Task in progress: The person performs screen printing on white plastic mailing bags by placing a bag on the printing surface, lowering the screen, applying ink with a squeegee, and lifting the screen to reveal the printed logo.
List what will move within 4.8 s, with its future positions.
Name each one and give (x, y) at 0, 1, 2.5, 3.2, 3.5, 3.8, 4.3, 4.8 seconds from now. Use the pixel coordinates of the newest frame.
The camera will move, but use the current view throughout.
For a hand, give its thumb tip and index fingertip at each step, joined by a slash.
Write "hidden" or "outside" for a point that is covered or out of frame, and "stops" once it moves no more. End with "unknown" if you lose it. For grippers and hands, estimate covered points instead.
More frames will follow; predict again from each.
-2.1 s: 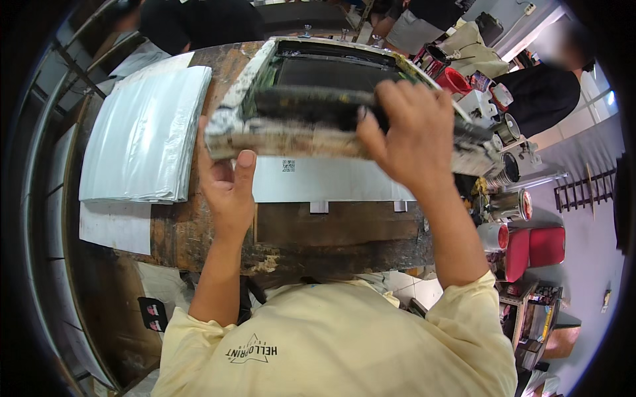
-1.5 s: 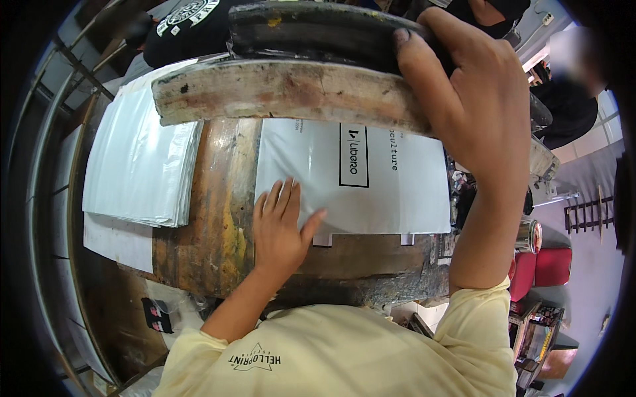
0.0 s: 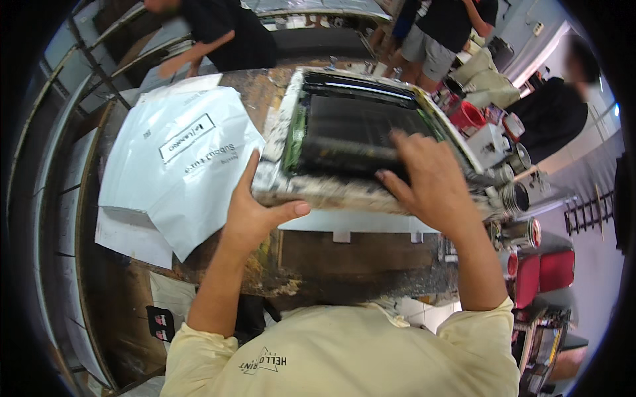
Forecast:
wooden screen printing frame: (363, 139) (361, 165) (377, 140) (377, 89) (372, 86) (362, 85) (348, 90) (367, 160)
ink-stained black squeegee: (383, 161) (367, 117) (386, 156) (392, 61) (390, 56) (390, 55) (393, 62) (378, 212)
white plastic mailing bag: (353, 221) (353, 221) (353, 221) (353, 221) (380, 158) (324, 172) (196, 164) (256, 52)
left hand: (302, 208)/(265, 155) (299, 263)/(272, 217) (292, 177)/(258, 149) (337, 232)/(310, 203) (319, 184)/(317, 163) (207, 170)/(201, 147) (112, 144)/(102, 123) (308, 238)/(279, 199)
right hand: (383, 171)/(397, 136) (357, 124)/(363, 115) (389, 165)/(409, 153) (425, 59)/(440, 77) (418, 58)/(432, 66) (423, 61)/(434, 55) (422, 72)/(438, 64) (368, 222)/(378, 206)

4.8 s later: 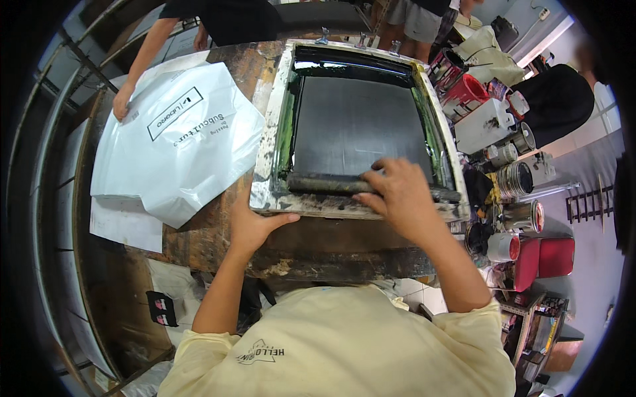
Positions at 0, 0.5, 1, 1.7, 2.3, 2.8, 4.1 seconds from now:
wooden screen printing frame: (356, 131) (353, 138) (354, 136) (352, 134) (361, 105) (352, 70) (335, 58)
ink-stained black squeegee: (370, 187) (359, 164) (363, 73) (364, 119) (383, 136) (383, 41) (382, 23)
white plastic mailing bag: (426, 136) (426, 136) (426, 136) (426, 136) (426, 136) (426, 136) (173, 147)
left hand: (296, 216)/(264, 177) (290, 237)/(265, 205) (291, 240)/(255, 199) (290, 234)/(251, 199) (289, 168)/(245, 133) (330, 227)/(292, 190) (90, 141)/(83, 126)
right hand: (359, 198)/(369, 180) (350, 175)/(352, 156) (346, 74)/(360, 74) (348, 123)/(362, 116) (378, 144)/(394, 133) (402, 43)/(418, 40) (418, 36)/(424, 17)

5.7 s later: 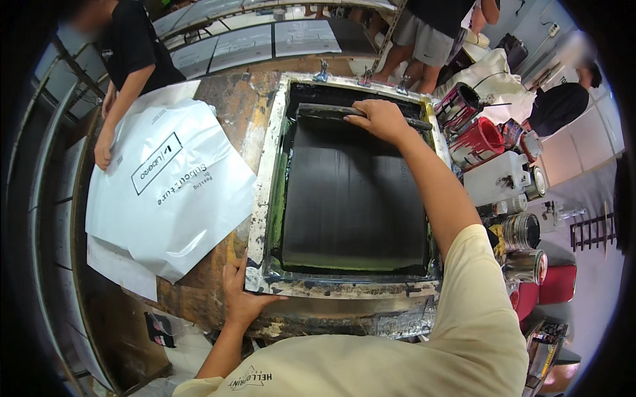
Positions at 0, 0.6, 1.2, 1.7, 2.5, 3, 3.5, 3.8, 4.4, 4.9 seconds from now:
wooden screen printing frame: (350, 187) (357, 187) (362, 197) (349, 182) (333, 162) (407, 206) (439, 216) (394, 209) (375, 208) (349, 190)
ink-stained black squeegee: (363, 117) (371, 255) (404, 183) (403, 124) (411, 138) (437, 198) (423, 244) (373, 253) (369, 261) (359, 272)
white plastic mailing bag: (340, 309) (340, 309) (340, 309) (361, 241) (217, 234) (180, 232) stops
small black rag: hidden hidden hidden hidden hidden hidden (507, 323) (486, 298) (517, 289) (339, 235)
left hand: (285, 298)/(248, 250) (290, 290)/(247, 248) (311, 282)/(270, 243) (320, 276)/(291, 246) (120, 219)/(113, 194) (114, 178)/(87, 158) (322, 252)/(312, 210) (316, 273)/(302, 241) (319, 287)/(313, 261) (332, 284)/(335, 271)
right hand: (347, 120)/(359, 114) (358, 259)/(374, 245) (416, 193)/(441, 177) (438, 139)/(465, 140) (442, 153)/(460, 126) (404, 184)/(439, 169) (397, 282)/(411, 273) (474, 297)/(482, 291) (516, 296)/(519, 290) (361, 220)/(361, 206)

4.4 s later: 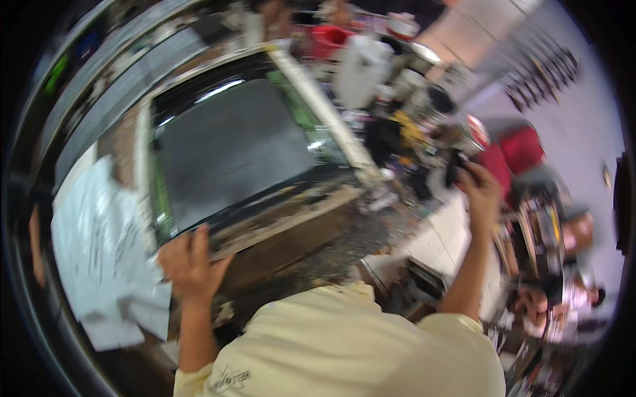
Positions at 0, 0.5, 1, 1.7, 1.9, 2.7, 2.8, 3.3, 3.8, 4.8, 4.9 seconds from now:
wooden screen printing frame: (243, 154) (209, 150) (199, 155) (201, 147) (198, 150) (199, 148) (196, 149) (198, 148) (195, 150) stops
ink-stained black squeegee: (263, 203) (250, 215) (239, 222) (238, 217) (236, 216) (234, 216) (232, 213) (235, 215) stops
small black rag: (456, 167) (182, 184) (187, 199) (188, 114) (187, 161) (197, 214) (184, 187) (184, 207) (171, 167) (176, 189) (178, 198)
left hand: (234, 248)/(206, 224) (239, 239)/(229, 224) (230, 239)/(235, 224) (233, 239)/(236, 227) (228, 238)/(230, 226) (228, 240)/(230, 227) (227, 240)/(228, 226) (231, 240)/(233, 226) (227, 239)/(227, 226) (228, 235)/(232, 222) (228, 235)/(232, 222)
right hand: (460, 175)/(463, 167) (219, 167)/(218, 157) (220, 199)/(215, 194) (205, 113)/(202, 112) (216, 155)/(209, 156) (229, 201)/(218, 206) (218, 175)/(209, 179) (219, 192)/(205, 200) (202, 158)/(195, 162) (210, 192)/(205, 181) (207, 194)/(202, 182)

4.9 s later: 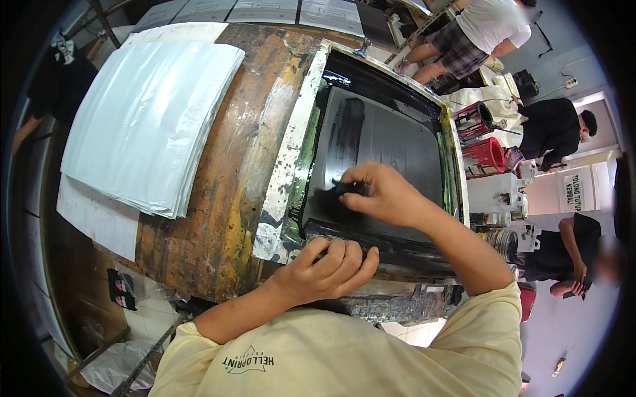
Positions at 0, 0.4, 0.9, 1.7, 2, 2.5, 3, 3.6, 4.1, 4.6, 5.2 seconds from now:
wooden screen printing frame: (376, 161) (376, 161) (373, 160) (374, 154) (381, 160) (374, 159) (388, 163) (419, 175) (409, 166) (403, 159) (416, 167)
ink-stained black squeegee: (380, 248) (380, 249) (379, 248) (378, 247) (379, 248) (376, 245) (382, 251) (411, 239) (405, 240) (404, 238) (412, 241)
small black rag: (340, 193) (327, 211) (320, 183) (322, 182) (349, 96) (325, 145) (353, 215) (349, 282) hidden hidden hidden
left hand: (352, 256)/(369, 250) (354, 259)/(368, 250) (355, 259)/(367, 250) (352, 261)/(368, 255) (353, 261)/(369, 254) (349, 262)/(366, 254) (353, 257)/(369, 248) (384, 270)/(389, 227) (368, 250)/(384, 241) (384, 259)/(389, 241) (387, 271)/(380, 234)
right hand: (343, 198)/(342, 181) (347, 220)/(335, 210) (338, 194)/(320, 188) (341, 183)/(326, 177) (351, 100)/(345, 96) (340, 144)/(332, 142) (377, 217)/(367, 212) (362, 280)/(355, 270) (347, 229)/(342, 219) (348, 229)/(343, 217) (340, 156)/(337, 145)

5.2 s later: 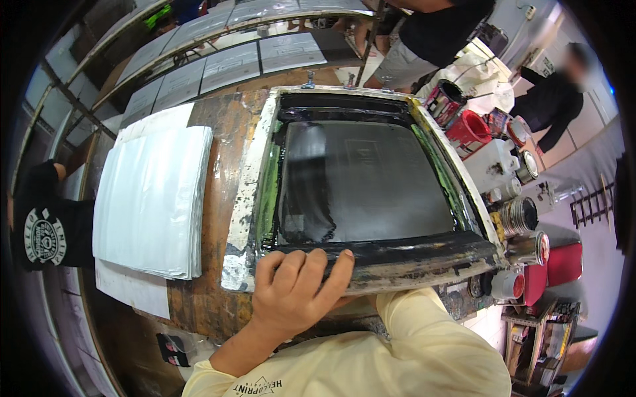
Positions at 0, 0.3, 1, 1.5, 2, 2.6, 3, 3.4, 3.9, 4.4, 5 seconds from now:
wooden screen printing frame: (360, 184) (392, 194) (417, 190) (423, 193) (385, 196) (355, 177) (351, 178) (350, 176) (349, 177) (344, 176) (351, 177)
ink-stained black squeegee: (378, 254) (402, 243) (407, 211) (416, 227) (399, 250) (378, 251) (376, 250) (375, 251) (371, 249) stops
larger black cloth: hidden hidden (479, 235) (474, 233) (342, 281) hidden hidden hidden hidden hidden hidden
left hand: (361, 288)/(339, 256) (354, 285)/(337, 241) (330, 260)/(319, 204) (345, 267)/(329, 217) (358, 281)/(337, 240) (340, 267)/(350, 253) (365, 285)/(350, 255) (352, 275)/(353, 257) (350, 271)/(352, 256) (343, 266)/(353, 253) (363, 281)/(348, 253)
right hand: (318, 190)/(314, 180) (324, 231)/(317, 218) (482, 282)/(493, 272) (478, 227)/(480, 221) (336, 272)/(325, 257) (330, 206)/(325, 192) (329, 205)/(325, 192) (327, 207)/(322, 195) (325, 203)/(319, 193) (322, 198)/(316, 189) (320, 176)/(309, 172)

